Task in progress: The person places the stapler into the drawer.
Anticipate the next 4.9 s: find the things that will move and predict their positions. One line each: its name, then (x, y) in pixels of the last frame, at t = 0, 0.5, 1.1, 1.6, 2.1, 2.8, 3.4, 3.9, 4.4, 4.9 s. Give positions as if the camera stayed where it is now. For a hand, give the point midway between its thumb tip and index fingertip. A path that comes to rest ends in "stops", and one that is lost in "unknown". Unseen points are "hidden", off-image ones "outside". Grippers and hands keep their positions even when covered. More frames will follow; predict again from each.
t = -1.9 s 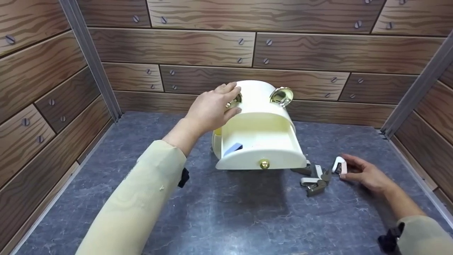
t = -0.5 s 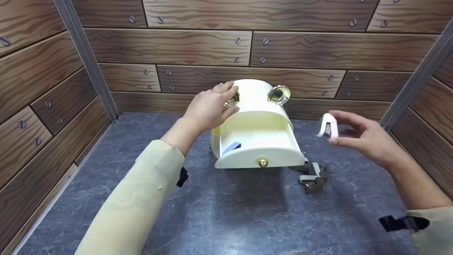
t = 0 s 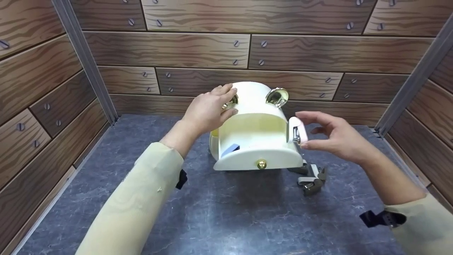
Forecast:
white and pink mini stapler: (297, 132) (285, 138) (282, 141) stops
gray and white mini stapler: (319, 173) (319, 173) (319, 173) (319, 173) (319, 173) (319, 173) (321, 176) (322, 176) (324, 181) (324, 156)
right hand: (302, 134) (290, 138) (290, 143) (297, 138) (328, 139) (332, 167) (332, 174) (326, 175) (329, 177) (332, 155)

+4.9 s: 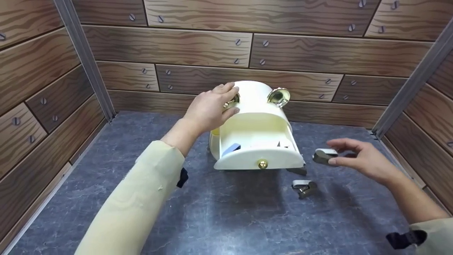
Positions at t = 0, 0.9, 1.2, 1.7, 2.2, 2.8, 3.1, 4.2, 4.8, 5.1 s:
gray and white mini stapler: (325, 157) (255, 131) (245, 136) (233, 136) (233, 141) stops
right hand: (331, 155) (263, 130) (253, 135) (242, 136) (241, 138) (256, 128) (293, 121) (314, 182) (307, 188) (307, 190)

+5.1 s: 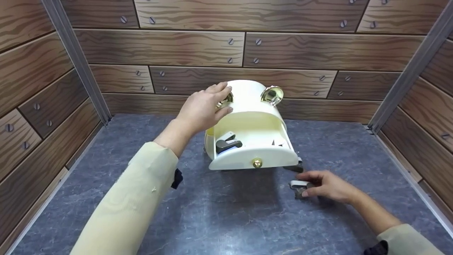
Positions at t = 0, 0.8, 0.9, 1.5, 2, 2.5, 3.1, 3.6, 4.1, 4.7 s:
gray and white mini stapler: (301, 188) (318, 170) (322, 162) (304, 130) (261, 125) (252, 131) (252, 140) stops
right hand: (304, 187) (320, 172) (324, 164) (309, 133) (266, 129) (256, 135) (257, 134) (281, 123) (318, 126) (307, 154)

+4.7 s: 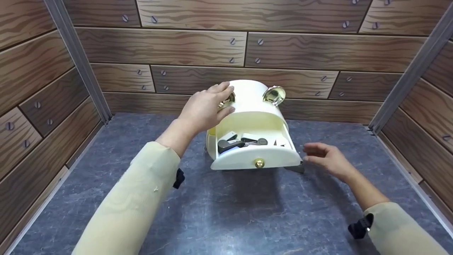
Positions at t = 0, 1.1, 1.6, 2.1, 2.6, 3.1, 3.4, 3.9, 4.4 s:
gray and white mini stapler: (298, 168) (298, 166) (296, 169) (314, 158) (321, 136) (290, 122) (275, 123) (264, 128) (261, 130)
right hand: (308, 154) (298, 165) (301, 168) (320, 159) (328, 138) (297, 126) (281, 126) (270, 133) (269, 134)

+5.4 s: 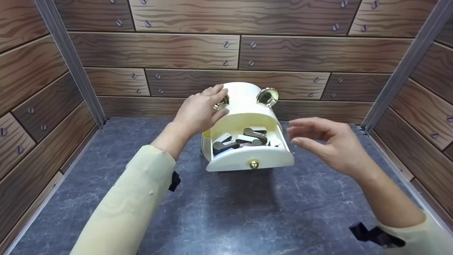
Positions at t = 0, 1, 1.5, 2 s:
cream drawer with gold knob: (250, 149) (250, 149) (246, 143) (243, 127)
right hand: (296, 137) (259, 172) (254, 164) (250, 145)

